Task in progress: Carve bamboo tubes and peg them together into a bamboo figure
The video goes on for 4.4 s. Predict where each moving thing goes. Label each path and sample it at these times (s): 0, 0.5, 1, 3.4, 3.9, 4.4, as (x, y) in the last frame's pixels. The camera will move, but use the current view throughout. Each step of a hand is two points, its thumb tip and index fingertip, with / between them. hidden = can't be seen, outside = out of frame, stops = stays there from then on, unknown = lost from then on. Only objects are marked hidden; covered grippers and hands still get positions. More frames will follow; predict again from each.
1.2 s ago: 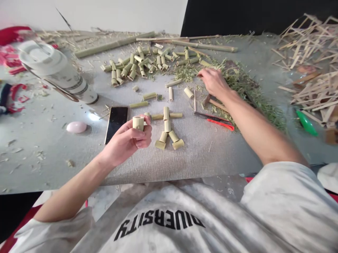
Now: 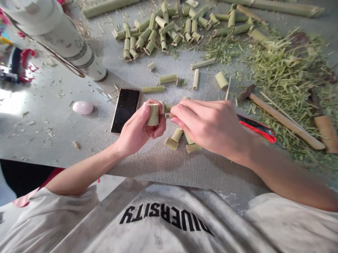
short thick bamboo tube with a side hole: (153, 115) (153, 116) (146, 119) (141, 149) (153, 163) (147, 151)
slim wood-handled carving tool: (169, 115) (169, 119) (165, 126) (157, 193) (167, 174) (159, 184)
left hand: (151, 94)/(160, 115) (151, 94)/(157, 117) (145, 112)/(153, 119) (148, 172)/(143, 145) (151, 153)/(160, 162) (161, 167)/(149, 149)
right hand: (173, 114)/(177, 117) (177, 115)/(177, 120) (163, 129)/(166, 137) (150, 170)/(161, 184) (185, 155)/(177, 154) (154, 171)/(164, 183)

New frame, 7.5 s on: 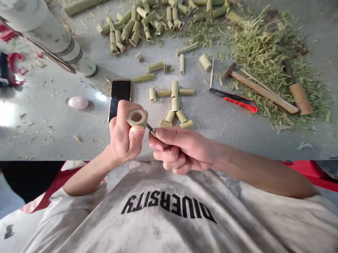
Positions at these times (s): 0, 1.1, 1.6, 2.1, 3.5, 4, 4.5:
short thick bamboo tube with a side hole: hidden (140, 135) (146, 116) (146, 118) (134, 103) (164, 129) (175, 136)
slim wood-handled carving tool: (153, 131) (155, 140) (176, 109) (175, 126) (221, 65) (210, 76) (211, 86)
right hand: (147, 128)/(162, 149) (158, 134)/(170, 153) (169, 108)/(183, 130) (173, 126)/(174, 135) (217, 70)/(217, 81) (212, 70)/(210, 67) (148, 131)/(157, 126)

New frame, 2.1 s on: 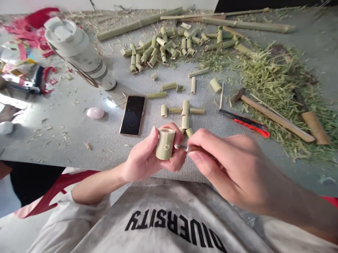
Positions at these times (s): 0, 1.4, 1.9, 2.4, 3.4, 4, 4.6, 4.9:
short thick bamboo tube with a side hole: (165, 144) (150, 123) (179, 153) (189, 161) (184, 153) (157, 117) (159, 111) (162, 112)
red and black utility knife: (246, 123) (246, 123) (246, 123) (246, 123) (246, 123) (234, 119) (242, 86) (182, 111)
slim wood-handled carving tool: (187, 148) (232, 93) (220, 98) (220, 107) stops
left hand: (162, 116)/(175, 148) (145, 104)/(158, 130) (176, 122)/(186, 162) (191, 137)/(196, 170) (184, 126)/(191, 161) (167, 120)/(163, 117) (171, 121)/(165, 111) (162, 108)/(169, 111)
right hand: (189, 152)/(189, 160) (229, 96)/(228, 106) (222, 94)/(219, 90) (164, 155)/(171, 148) (183, 118)/(178, 126) (230, 120)/(229, 120) (231, 92)/(226, 95) (188, 114)/(180, 114)

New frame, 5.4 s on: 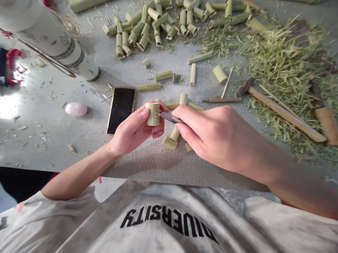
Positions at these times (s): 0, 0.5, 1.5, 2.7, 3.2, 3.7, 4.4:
short thick bamboo tube with a side hole: (153, 114) (154, 115) (153, 114) (156, 121) (153, 121) (155, 118) (157, 119)
red and black utility knife: (173, 118) (171, 120) (166, 117) (169, 124) (164, 128) (235, 137) (242, 136)
left hand: (150, 104)/(166, 114) (152, 107)/(165, 113) (151, 108)/(163, 113) (154, 128)/(165, 119) (155, 129)/(164, 118) (157, 126)/(163, 122) (158, 130)/(162, 124)
right hand: (180, 124)/(169, 114) (178, 125)/(175, 132) (179, 122)/(164, 118) (166, 126)/(173, 139) (166, 125)/(167, 138) (169, 122)/(170, 137) (168, 125)/(176, 140)

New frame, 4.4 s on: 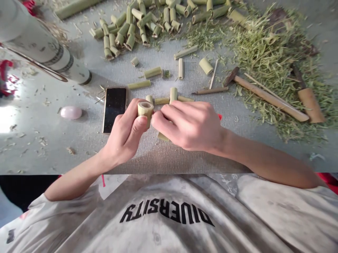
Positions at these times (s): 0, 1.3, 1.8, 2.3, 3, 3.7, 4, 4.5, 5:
short thick bamboo tube with a side hole: (145, 111) (139, 111) (146, 110) (138, 116) (128, 120) (137, 118) (141, 117) (143, 119) (147, 123)
red and black utility knife: (220, 117) (151, 115) (224, 110) (206, 130) (183, 157) (154, 126) hidden hidden hidden
left hand: (146, 120)/(152, 116) (144, 123)/(148, 114) (149, 119)/(152, 117) (139, 124)/(145, 120) (135, 137)/(138, 116) (143, 136)/(150, 118) (145, 126)/(149, 123) (148, 128)/(149, 125) (152, 133)/(153, 124)
right hand: (156, 115)/(166, 129) (149, 115)/(162, 127) (154, 115)/(169, 127) (148, 123)/(164, 133) (135, 121)/(149, 135) (152, 127)/(168, 141) (153, 124)/(167, 138) (157, 124)/(169, 138) (156, 130)/(171, 140)

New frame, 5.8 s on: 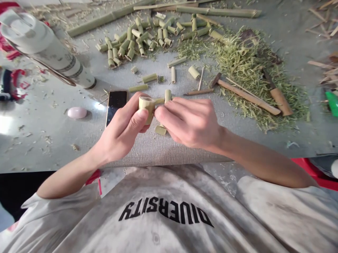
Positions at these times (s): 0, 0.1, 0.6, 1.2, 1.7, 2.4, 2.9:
short thick bamboo tube with a side hole: (146, 109) (142, 112) (144, 116) (146, 108) (147, 110) (150, 108) (146, 106)
red and black utility knife: hidden (155, 120) (180, 136) (180, 140) (157, 116) (183, 141) (155, 112)
left hand: (149, 114)/(152, 112) (151, 122)/(149, 113) (152, 130)/(146, 116) (149, 117)/(149, 114) (150, 120)/(153, 114) (153, 120)/(153, 117) (149, 116)/(152, 109)
right hand: (157, 113)/(169, 124) (154, 114)/(166, 125) (148, 116)/(161, 128) (151, 111)/(160, 124) (156, 119)/(168, 128) (155, 116)/(163, 126) (152, 116)/(166, 121)

